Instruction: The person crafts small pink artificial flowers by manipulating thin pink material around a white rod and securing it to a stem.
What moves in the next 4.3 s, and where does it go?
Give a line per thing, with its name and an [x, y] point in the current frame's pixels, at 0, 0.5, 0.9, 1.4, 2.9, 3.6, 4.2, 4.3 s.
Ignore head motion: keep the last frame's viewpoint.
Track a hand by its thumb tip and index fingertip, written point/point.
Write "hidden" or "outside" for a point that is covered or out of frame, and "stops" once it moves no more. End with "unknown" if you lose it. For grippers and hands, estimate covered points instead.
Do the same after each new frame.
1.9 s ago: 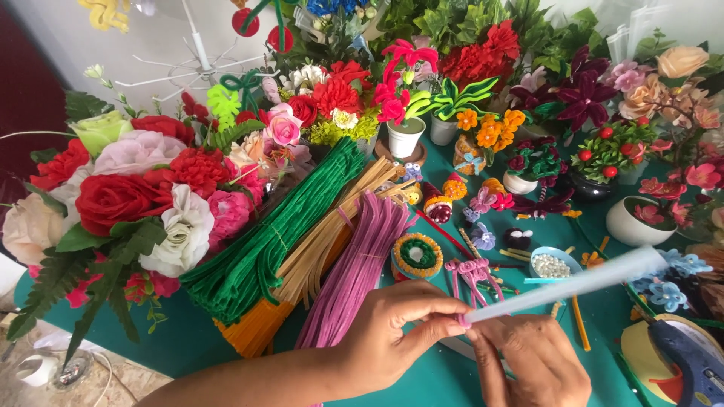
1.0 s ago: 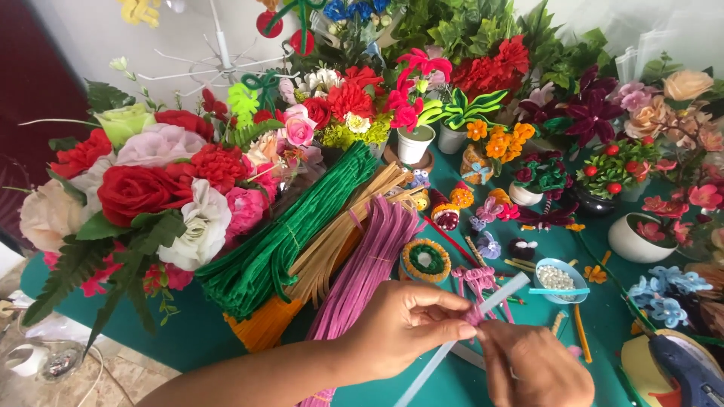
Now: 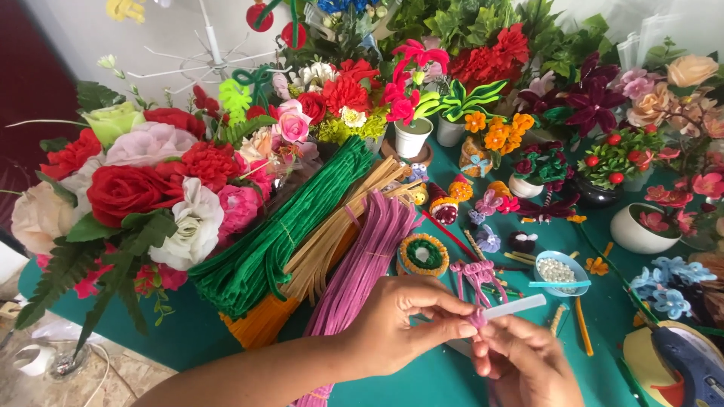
translucent white glue stick rod: [466, 321] [445, 333] [449, 332] [412, 348] [432, 335] [446, 312] [464, 318] [472, 318]
pink pipe cleaner: [477, 320] [466, 305] [475, 319] [461, 348] [514, 366] [639, 359] [487, 339] [481, 339]
left hand: [470, 331]/[473, 313] [462, 317]/[467, 311] [465, 330]/[474, 309] [460, 346]/[448, 306] [441, 343]/[454, 303] [432, 319]/[443, 311] [461, 323]/[464, 339] [468, 327]/[478, 319]
right hand: [485, 330]/[472, 330] [474, 325]/[477, 315] [476, 333]/[474, 331] [469, 350]/[459, 331] [495, 360]/[495, 344] [653, 340]/[641, 331] [484, 353]/[499, 276] [472, 351]/[494, 270]

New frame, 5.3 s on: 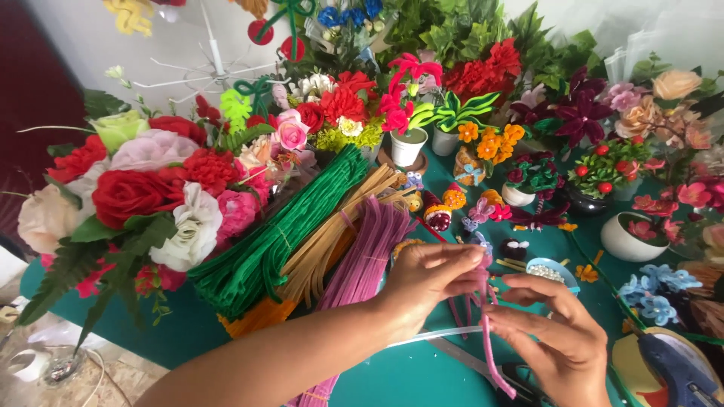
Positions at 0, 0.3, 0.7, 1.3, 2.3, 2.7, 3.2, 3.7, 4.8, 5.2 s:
pink pipe cleaner: [485, 296] [489, 282] [518, 275] [497, 273] [494, 280] [491, 291] [492, 298] [487, 290] [464, 269] [457, 268]
left hand: [476, 257]/[483, 252] [479, 254]/[489, 244] [473, 265]/[479, 249] [474, 271]/[483, 259] [472, 272]/[483, 264] [483, 288]/[491, 279] [482, 291]/[488, 280] [482, 288]/[489, 274] [468, 263]/[471, 250] [465, 253]/[465, 241]
right hand: [496, 326]/[487, 314] [495, 315]/[488, 312] [532, 283]/[553, 268] [524, 282]/[520, 276] [525, 281]/[513, 282] [506, 289]/[494, 294] [505, 296]/[498, 297] [499, 295]/[494, 290] [457, 312]/[463, 298] [460, 318]/[463, 310]

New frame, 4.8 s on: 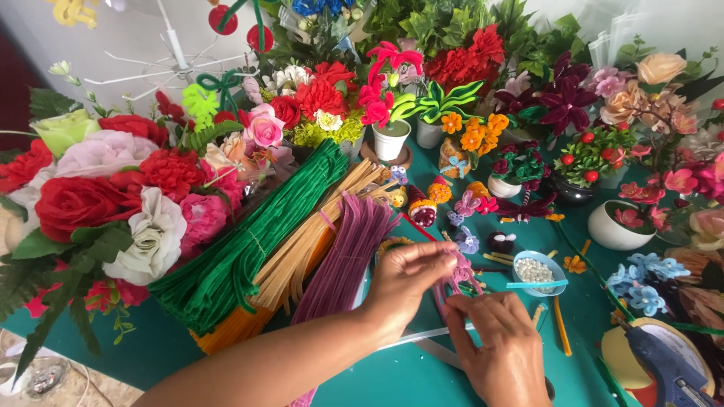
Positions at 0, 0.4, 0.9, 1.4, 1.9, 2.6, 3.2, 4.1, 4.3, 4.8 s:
pink pipe cleaner: [449, 269] [443, 267] [466, 274] [463, 289] [468, 290] [478, 274] [488, 298] stops
left hand: [453, 262]/[456, 248] [450, 252]/[450, 238] [466, 279]/[470, 256] [471, 278]/[476, 262] [472, 285]/[480, 272] [467, 279]/[475, 260] [477, 291]/[476, 282] [481, 299]/[477, 286] [481, 299]/[472, 286] [484, 310]/[474, 303]
right hand: [443, 314]/[449, 299] [447, 320]/[450, 310] [465, 308]/[465, 290] [472, 299]/[478, 286] [477, 300]/[480, 283] [487, 295]/[486, 284] [487, 304]/[501, 296] [492, 310]/[494, 299] [495, 309]/[497, 299] [494, 305]/[501, 304]

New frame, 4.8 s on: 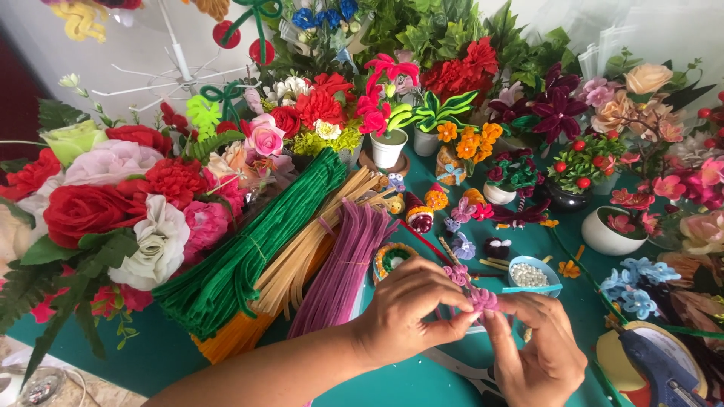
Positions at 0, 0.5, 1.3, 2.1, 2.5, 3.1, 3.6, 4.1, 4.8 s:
pink pipe cleaner: [483, 302] [478, 295] [478, 286] stops
left hand: [477, 311]/[467, 304] [473, 302]/[465, 301] [472, 296]/[459, 267] [465, 281]/[476, 277] [463, 282]/[474, 276] [463, 281]/[480, 281] [459, 276]/[465, 269] [460, 279]/[465, 274] [464, 283]/[470, 273]
right hand: [488, 306]/[494, 305] [483, 305]/[484, 303] [477, 303]/[482, 292] [479, 301]/[477, 299] [482, 295]/[481, 300] [483, 301]/[478, 291] [463, 309]/[481, 271] [470, 302]/[481, 284] [478, 298]/[486, 283]

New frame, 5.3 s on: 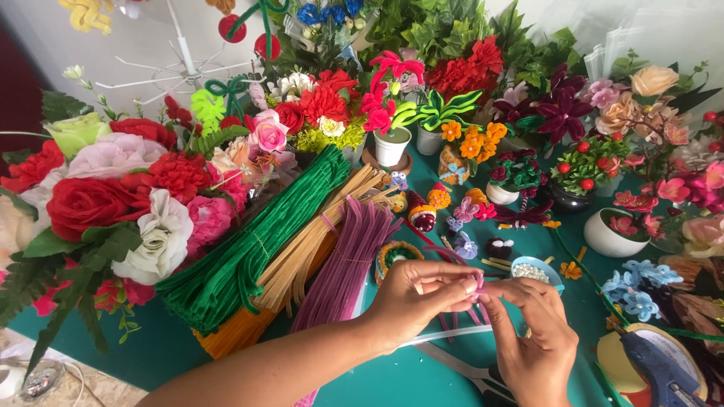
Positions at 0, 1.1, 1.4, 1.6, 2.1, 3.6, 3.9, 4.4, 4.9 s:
pink pipe cleaner: [477, 287] [477, 293] [474, 290] [475, 288] [477, 291] [482, 307] [484, 313] [483, 308] [482, 308]
left hand: [472, 287]/[482, 274] [472, 289]/[479, 283] [466, 284]/[474, 278] [464, 278]/[470, 278] [468, 285]/[473, 281] [477, 313]/[482, 297] [477, 317]/[483, 302] [475, 312]/[478, 295] [473, 310]/[479, 292]
right hand: [483, 298]/[482, 289] [486, 303]/[481, 285] [484, 304]/[488, 292] [470, 307]/[486, 290] [477, 302]/[481, 296] [496, 313]/[486, 303] [492, 311]/[493, 307] stops

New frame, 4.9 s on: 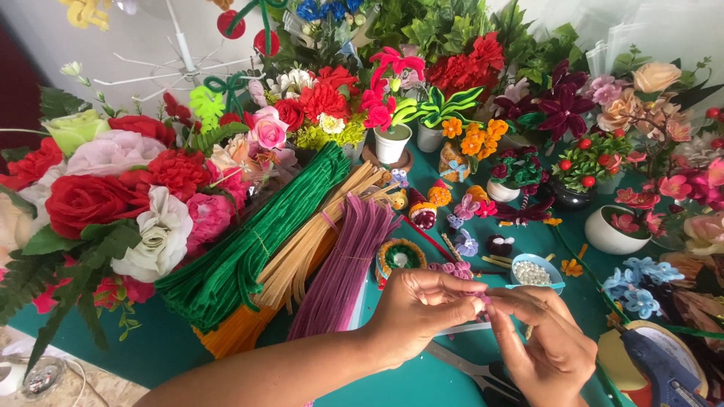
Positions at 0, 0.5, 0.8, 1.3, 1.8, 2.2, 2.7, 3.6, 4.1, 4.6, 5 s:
left hand: [476, 306]/[481, 289] [477, 310]/[484, 293] [477, 305]/[484, 287] [473, 300]/[471, 277] [477, 296]/[485, 277] [473, 295]/[482, 272] [476, 302]/[484, 274] [481, 314]/[487, 284] [483, 316]/[492, 308] [482, 311]/[478, 300] [478, 310]/[480, 302]
right hand: [490, 308]/[492, 301] [487, 312]/[493, 307] [490, 311]/[491, 304] [496, 310]/[486, 300] [483, 304]/[486, 302] [488, 306]/[487, 299] [486, 308]/[490, 303] [486, 309]/[490, 312] stops

